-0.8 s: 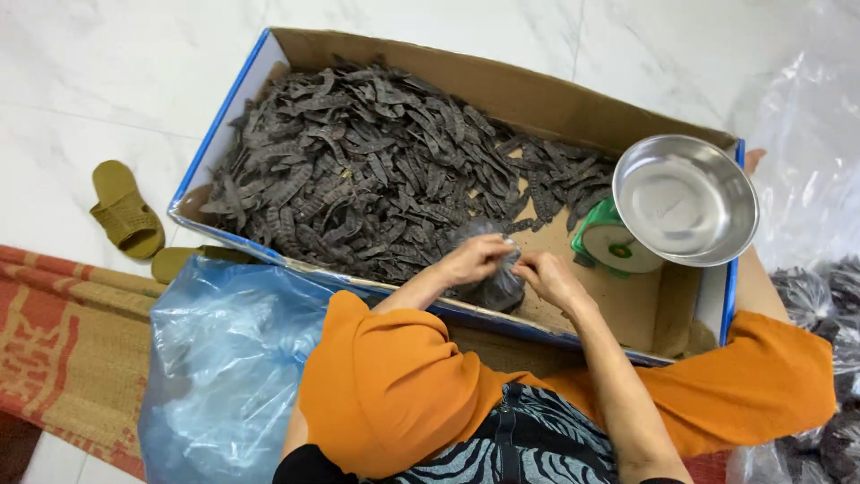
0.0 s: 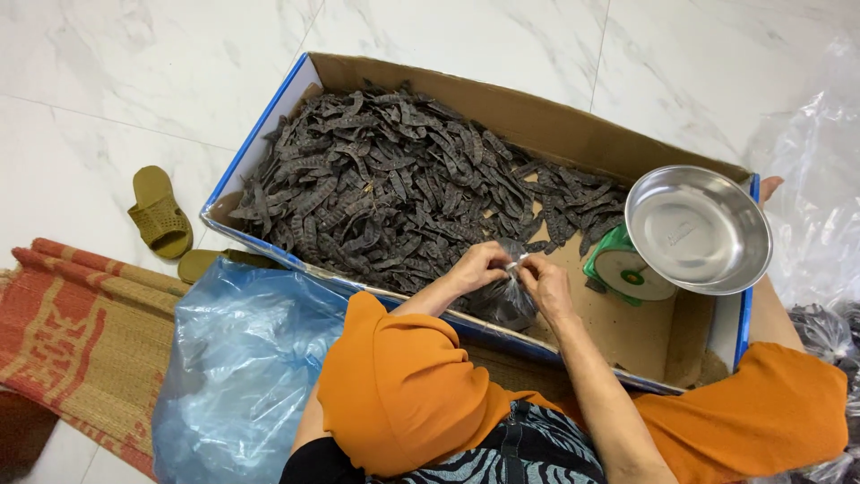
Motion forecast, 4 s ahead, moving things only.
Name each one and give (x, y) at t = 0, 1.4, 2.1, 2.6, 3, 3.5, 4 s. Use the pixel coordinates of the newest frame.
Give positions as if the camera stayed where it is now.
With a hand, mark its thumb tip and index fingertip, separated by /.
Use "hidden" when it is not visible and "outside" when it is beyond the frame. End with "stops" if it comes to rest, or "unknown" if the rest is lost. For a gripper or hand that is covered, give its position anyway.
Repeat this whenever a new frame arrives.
left hand: (506, 272)/(511, 261) (513, 285)/(515, 281) (512, 269)/(508, 259) (510, 271)/(516, 272) (508, 271)/(508, 267) (509, 266)/(508, 262) (509, 274)/(506, 270)

